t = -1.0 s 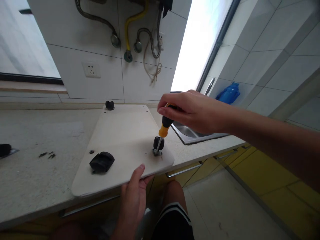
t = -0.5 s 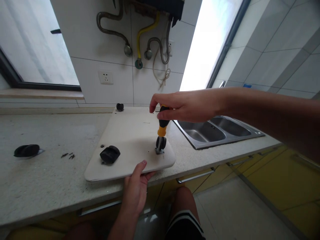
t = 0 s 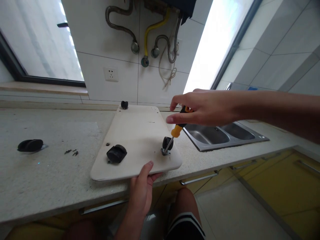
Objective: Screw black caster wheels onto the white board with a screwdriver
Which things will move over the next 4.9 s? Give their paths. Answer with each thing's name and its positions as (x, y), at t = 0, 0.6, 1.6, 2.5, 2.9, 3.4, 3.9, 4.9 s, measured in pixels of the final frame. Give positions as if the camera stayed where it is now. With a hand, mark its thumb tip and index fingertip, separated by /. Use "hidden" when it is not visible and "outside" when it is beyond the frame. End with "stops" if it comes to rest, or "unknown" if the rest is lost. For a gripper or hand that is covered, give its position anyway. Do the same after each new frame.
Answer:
white board: (138, 138) (137, 137) (141, 136) (149, 137) stops
left hand: (151, 160)/(145, 150) (152, 160)/(145, 150) (153, 155)/(145, 146) (164, 148)/(162, 150) stops
right hand: (166, 118)/(179, 117) (169, 114)/(163, 109) (168, 104)/(171, 108) (176, 113)/(172, 112) (174, 110)/(177, 112) (177, 123)/(169, 111) (176, 118)/(181, 113) (178, 119)/(178, 113)

